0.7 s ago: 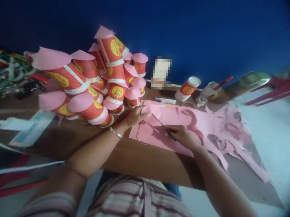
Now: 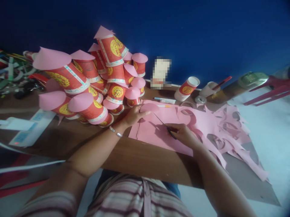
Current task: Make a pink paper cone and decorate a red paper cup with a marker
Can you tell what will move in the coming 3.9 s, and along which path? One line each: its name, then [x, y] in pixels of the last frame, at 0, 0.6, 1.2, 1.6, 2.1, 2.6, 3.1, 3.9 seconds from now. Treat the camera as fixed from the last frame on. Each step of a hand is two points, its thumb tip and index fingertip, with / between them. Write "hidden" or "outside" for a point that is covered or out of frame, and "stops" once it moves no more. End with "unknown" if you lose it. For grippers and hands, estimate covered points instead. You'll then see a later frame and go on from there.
pink paper circle (cone): [150, 112] [149, 115] [156, 128] [160, 130] [152, 129] [153, 125] stops
black-handled scissors: [167, 127] [177, 129] [187, 145] hidden hidden hidden [191, 160] [191, 160]
left hand: [152, 113]/[151, 110] [152, 113]/[149, 108] [153, 119]/[152, 114] [149, 121]/[152, 114] [144, 112]/[148, 109] stops
right hand: [168, 131]/[162, 127] [182, 130]/[179, 125] [182, 125]/[180, 123] [162, 117]/[164, 110] [161, 121]/[158, 117] [167, 108]/[165, 107] [170, 105]/[168, 106] [166, 106]/[164, 107]

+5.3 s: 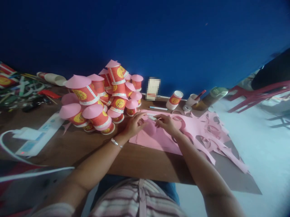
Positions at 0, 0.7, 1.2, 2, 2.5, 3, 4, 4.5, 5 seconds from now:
white glue stick: [153, 118] [158, 118] [156, 118] [150, 124] [151, 125] [151, 125] [164, 123] [156, 121] [152, 125]
left hand: [147, 123]/[147, 114] [144, 120]/[146, 117] [143, 121]/[146, 114] [150, 125]/[148, 123] [150, 127]/[148, 124] [151, 128]/[149, 125] [143, 124]/[146, 122] stops
right hand: [154, 120]/[153, 118] [162, 117]/[162, 122] [159, 120]/[158, 120] [156, 122]/[155, 126] [156, 121]/[156, 130] [156, 121]/[155, 130] [167, 120]/[168, 123] [154, 123]/[154, 124] [151, 124]/[151, 124]

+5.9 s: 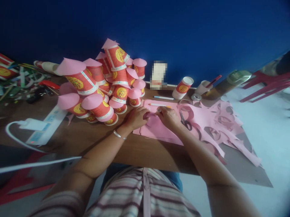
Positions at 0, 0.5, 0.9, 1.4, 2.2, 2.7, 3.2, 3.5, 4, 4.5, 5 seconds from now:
white glue stick: [158, 112] [157, 114] [157, 112] [161, 111] [160, 111] [157, 113] [170, 105] [161, 112] [155, 115] stops
left hand: [148, 117]/[149, 114] [148, 117]/[149, 114] [148, 117]/[149, 114] [148, 117]/[149, 114] [148, 117]/[148, 114] [148, 117]/[149, 115] [148, 117]/[148, 115] [153, 119]/[152, 112] stops
right hand: [158, 112]/[157, 113] [156, 115]/[155, 114] [157, 112]/[156, 113] [161, 111]/[161, 111] [161, 111]/[161, 111] [157, 114]/[156, 115] [169, 105]/[170, 105] [166, 111]/[162, 112] [161, 118]/[159, 114] [159, 120]/[160, 115] [160, 117]/[161, 113]

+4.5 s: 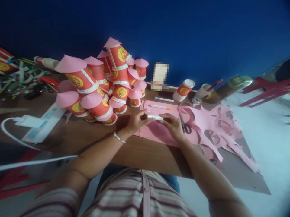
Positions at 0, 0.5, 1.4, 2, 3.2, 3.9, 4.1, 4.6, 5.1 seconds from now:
white glue stick: [155, 117] [156, 116] [162, 112] [160, 113] [167, 111] stops
left hand: [155, 119]/[151, 118] [155, 120]/[152, 116] [152, 112]/[151, 109] [153, 114]/[151, 112] [150, 129]/[151, 113] [153, 116]/[151, 111] [152, 114]/[148, 117] [153, 118]/[149, 119] [155, 119]/[150, 120]
right hand: [159, 122]/[160, 117] [160, 119]/[161, 115] [167, 114]/[166, 112] [165, 115]/[164, 113] [164, 116]/[165, 112] [157, 122]/[160, 122] [157, 122]/[159, 123] [158, 119]/[159, 122] [159, 120]/[161, 116]

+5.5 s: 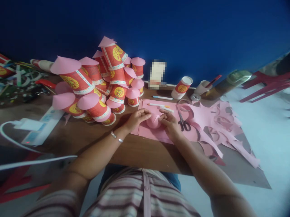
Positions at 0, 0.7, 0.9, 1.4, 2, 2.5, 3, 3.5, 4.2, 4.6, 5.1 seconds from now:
left hand: [152, 115]/[151, 115] [155, 119]/[153, 112] [155, 121]/[154, 114] [156, 124]/[155, 114] [155, 125]/[156, 114] [152, 119]/[154, 113] [156, 124]/[155, 113] [155, 127]/[155, 115] [153, 119]/[152, 111] stops
right hand: [158, 118]/[160, 111] [155, 120]/[158, 112] [154, 122]/[156, 113] [155, 120]/[158, 112] [156, 120]/[159, 111] [157, 119]/[160, 111] [155, 120]/[157, 113] [154, 121]/[155, 124] [159, 118]/[161, 121] stops

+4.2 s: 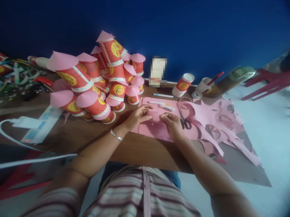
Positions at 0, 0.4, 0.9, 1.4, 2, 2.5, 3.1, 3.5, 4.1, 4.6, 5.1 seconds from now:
left hand: [153, 117]/[153, 109] [152, 116]/[151, 108] [152, 115]/[151, 108] [152, 117]/[152, 109] [153, 118]/[153, 110] [154, 118]/[153, 111] [152, 116]/[152, 110] [151, 114]/[151, 109] [151, 114]/[151, 109] [150, 111]/[149, 108] [150, 111]/[149, 108]
right hand: [160, 116]/[161, 119] [160, 115]/[161, 120] [160, 114]/[160, 121] [154, 121]/[156, 122] [153, 121]/[155, 122] [152, 122]/[153, 121] [157, 117]/[158, 121] [161, 114]/[161, 122] [162, 113]/[160, 120] [163, 112]/[161, 119] [164, 111]/[160, 117]

